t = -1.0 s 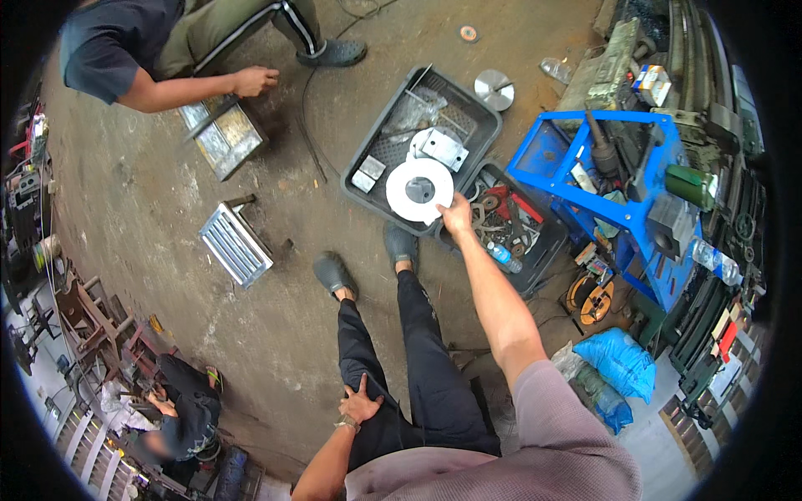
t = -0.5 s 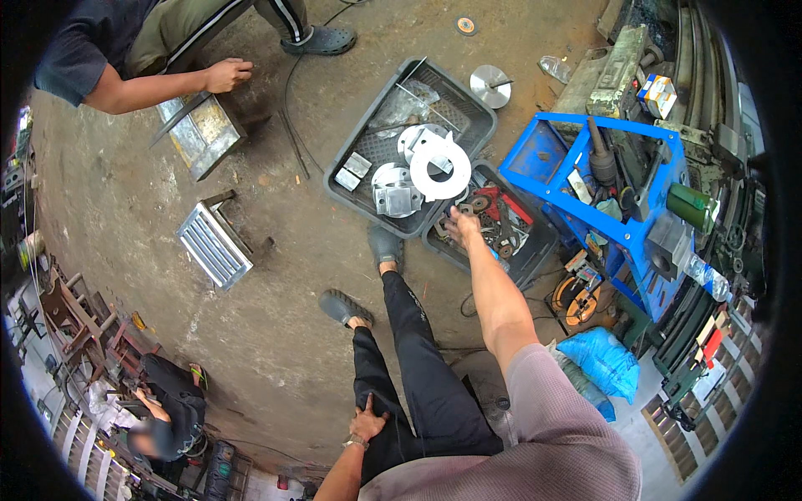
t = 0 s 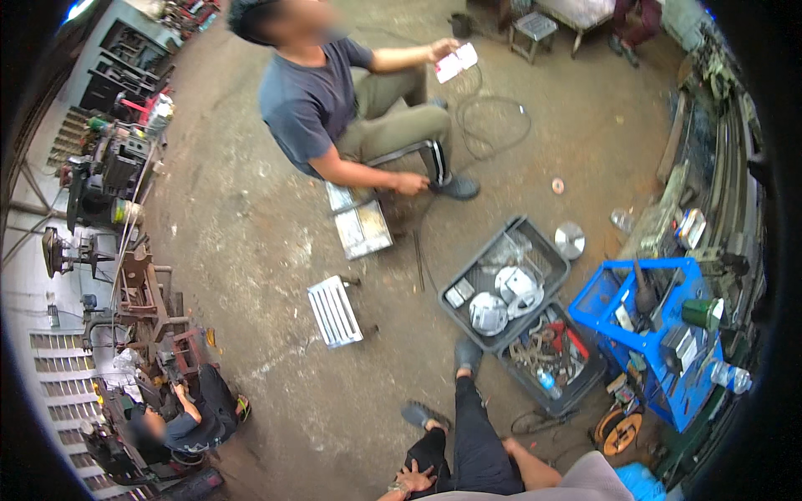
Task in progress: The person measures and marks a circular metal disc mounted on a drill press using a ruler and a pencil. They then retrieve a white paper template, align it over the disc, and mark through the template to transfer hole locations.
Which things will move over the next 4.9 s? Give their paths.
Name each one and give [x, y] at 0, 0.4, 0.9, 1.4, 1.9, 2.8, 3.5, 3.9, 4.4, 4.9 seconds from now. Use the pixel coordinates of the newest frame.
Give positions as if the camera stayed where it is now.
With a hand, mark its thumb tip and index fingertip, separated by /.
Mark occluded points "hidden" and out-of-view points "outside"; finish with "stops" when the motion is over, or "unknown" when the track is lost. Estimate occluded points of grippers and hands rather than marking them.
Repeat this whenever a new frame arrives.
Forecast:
left hand: [438, 478]/[433, 467] [411, 469]/[409, 459] [406, 480]/[404, 469] [391, 489]/[391, 481] [322, 484]/[329, 482] [284, 500]/[291, 496] outside outside outside outside
right hand: [492, 443]/[496, 445] [492, 419]/[497, 419] [423, 444]/[426, 428] [342, 433]/[364, 433] [289, 470]/[305, 456] [235, 474]/[241, 468] outside [226, 493]/[229, 489] outside outside

